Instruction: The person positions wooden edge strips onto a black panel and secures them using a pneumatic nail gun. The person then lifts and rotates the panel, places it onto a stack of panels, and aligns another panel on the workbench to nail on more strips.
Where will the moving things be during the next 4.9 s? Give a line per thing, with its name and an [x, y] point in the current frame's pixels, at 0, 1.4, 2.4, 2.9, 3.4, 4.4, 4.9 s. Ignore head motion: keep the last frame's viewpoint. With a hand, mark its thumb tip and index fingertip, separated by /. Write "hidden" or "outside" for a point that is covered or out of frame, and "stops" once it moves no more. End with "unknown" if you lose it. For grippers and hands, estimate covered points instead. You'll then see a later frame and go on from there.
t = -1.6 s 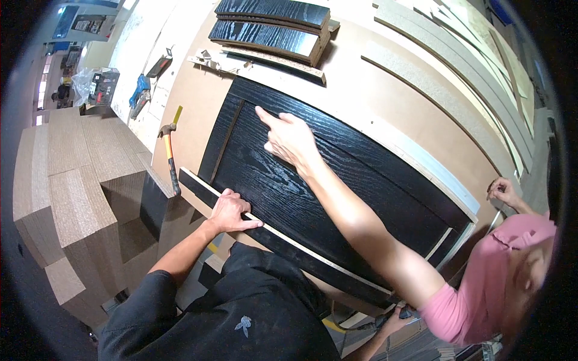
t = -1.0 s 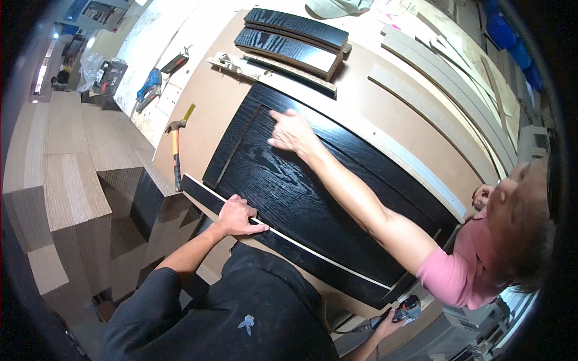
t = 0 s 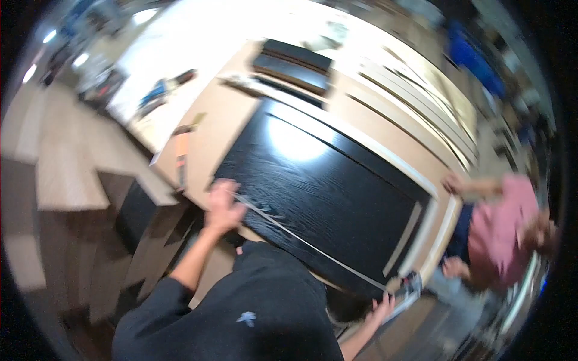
gray and red pneumatic nail gun: [404, 291] [404, 281] [404, 281] [404, 281] [404, 281] [403, 286] [385, 299]
left hand: [242, 208]/[233, 190] [194, 187]/[191, 186] [345, 274]/[362, 255] [341, 272]/[354, 255] [339, 268]/[354, 253] [347, 274]/[359, 259] [350, 277]/[361, 261]
right hand: [386, 293]/[391, 291] [374, 275]/[379, 275] [372, 273]/[379, 275] [369, 273]/[377, 275] [370, 272]/[377, 272] [389, 289]/[402, 290] [369, 310]/[376, 303]

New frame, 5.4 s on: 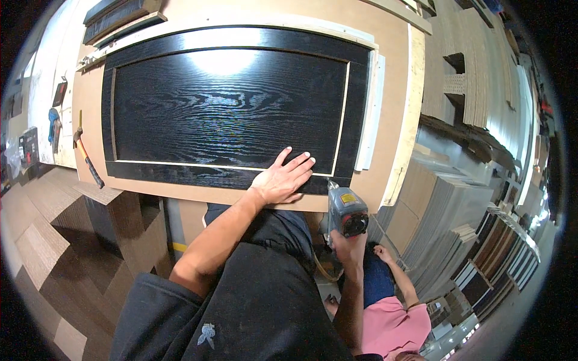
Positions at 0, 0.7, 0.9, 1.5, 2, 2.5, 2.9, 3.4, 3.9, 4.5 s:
gray and red pneumatic nail gun: [346, 214] [354, 214] [355, 214] [353, 214] [355, 206] [316, 207] [322, 207] [277, 203] [256, 203] [252, 197]
right hand: [330, 232]/[341, 224] [341, 231]/[344, 223] [341, 230]/[344, 221] [339, 232]/[346, 220] [342, 223]/[347, 211] [303, 225]/[314, 218] [308, 229]/[320, 217] [274, 222]/[279, 218] [253, 226]/[256, 217] [251, 222]/[259, 216]

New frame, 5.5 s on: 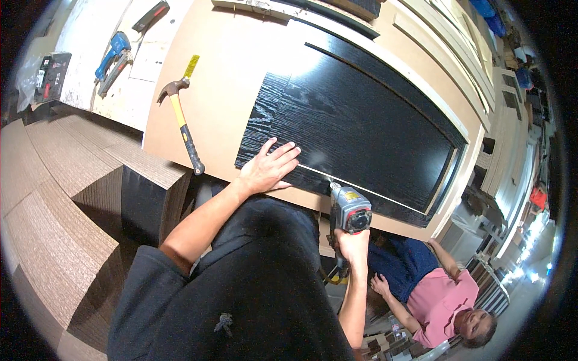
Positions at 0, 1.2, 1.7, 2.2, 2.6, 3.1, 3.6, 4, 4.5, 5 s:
black wood-grain panel: [359, 126] [359, 126] [359, 126] [359, 126] [359, 126] [359, 126] [360, 141] [375, 196] [408, 190] [410, 181]
long black edge strip: [336, 190] [336, 190] [336, 190] [336, 190] [336, 190] [336, 190] [340, 199] [371, 236] [420, 234] [428, 225]
gray and red pneumatic nail gun: [350, 211] [265, 179] [261, 179] [392, 245] [443, 223] [451, 218] stops
left hand: [289, 186]/[295, 162] [253, 173]/[253, 141] [251, 172]/[251, 139] [229, 153]/[221, 149] [222, 143]/[216, 141] [214, 137]/[211, 140] [208, 138]/[206, 134] [147, 133]/[149, 134] [124, 65]/[128, 77] [134, 57]/[130, 45]
right hand: [336, 230]/[342, 227] [278, 211]/[285, 199] [279, 208]/[283, 199] [373, 246]/[374, 247] [430, 222]/[441, 223] [424, 215]/[427, 215] [410, 225]/[410, 224] [424, 273]/[429, 268] [458, 275]/[463, 273] [464, 269]/[468, 270]

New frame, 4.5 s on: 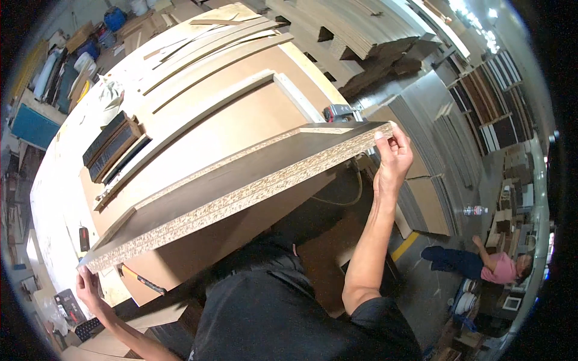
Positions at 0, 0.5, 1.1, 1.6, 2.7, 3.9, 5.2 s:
black wood-grain panel: [233, 177] [221, 175] [210, 188] [206, 201] [231, 214] [229, 219] [235, 217]
long black edge strip: [239, 194] [223, 185] [202, 209] [198, 226] [244, 241] [244, 253] [253, 265]
left hand: [80, 268]/[86, 272] [78, 262]/[78, 260] [87, 264]/[81, 262] [98, 273]/[88, 269] [139, 296]/[113, 276] [148, 296]/[120, 277] [190, 292]/[160, 273]
right hand: [378, 134]/[388, 122] [367, 124]/[387, 112] [318, 158]/[345, 136] [291, 189]/[320, 158] [298, 227]/[330, 190] [295, 244]/[327, 204] [304, 238]/[301, 235]

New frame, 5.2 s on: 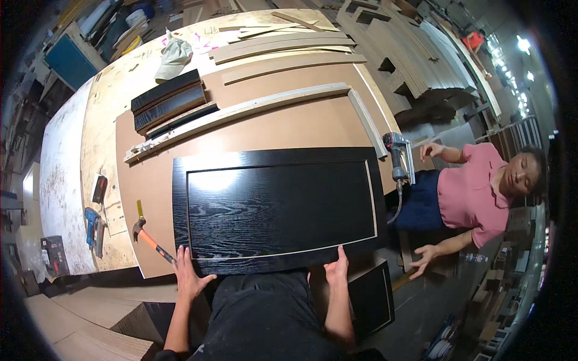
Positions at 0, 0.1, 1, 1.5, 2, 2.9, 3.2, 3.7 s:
black wood-grain panel: [280, 210] [283, 209] [284, 207] [298, 177] [315, 196] [331, 183] [318, 197] [316, 191]
left hand: [212, 276]/[185, 248] [205, 259]/[179, 238] [179, 206]/[166, 209] [142, 186]/[134, 181] [107, 203]/[103, 182] [98, 168]/[97, 158] [88, 187]/[89, 181] [119, 148]/[121, 141]
right hand: [342, 245]/[336, 243] [341, 247]/[333, 246] [367, 192]/[382, 190] [408, 179]/[418, 176] [412, 187]/[421, 172] [438, 168]/[444, 152] [433, 177]/[436, 169] [403, 177]/[402, 168]

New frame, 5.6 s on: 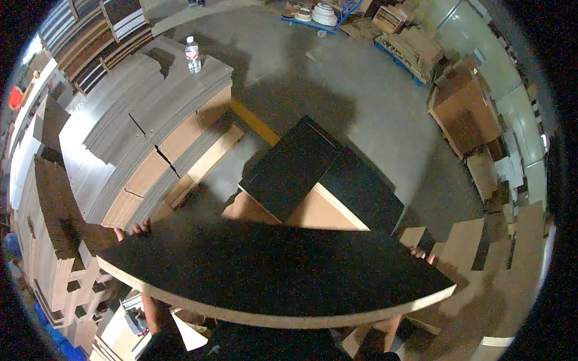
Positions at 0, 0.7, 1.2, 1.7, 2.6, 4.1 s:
black wood-grain panel: [275, 269] [296, 199] [308, 176] [302, 168] [311, 175] [318, 169]
left hand: [128, 240]/[150, 214] [189, 205]/[185, 213] [237, 234]/[231, 242] [263, 218]/[251, 220] [263, 212]/[264, 221] [280, 157]/[274, 154]
right hand: [424, 267]/[418, 263] [403, 194]/[407, 188] [347, 138]/[358, 139] [330, 136]/[337, 137] [343, 145]/[347, 140] [313, 200]/[328, 196]

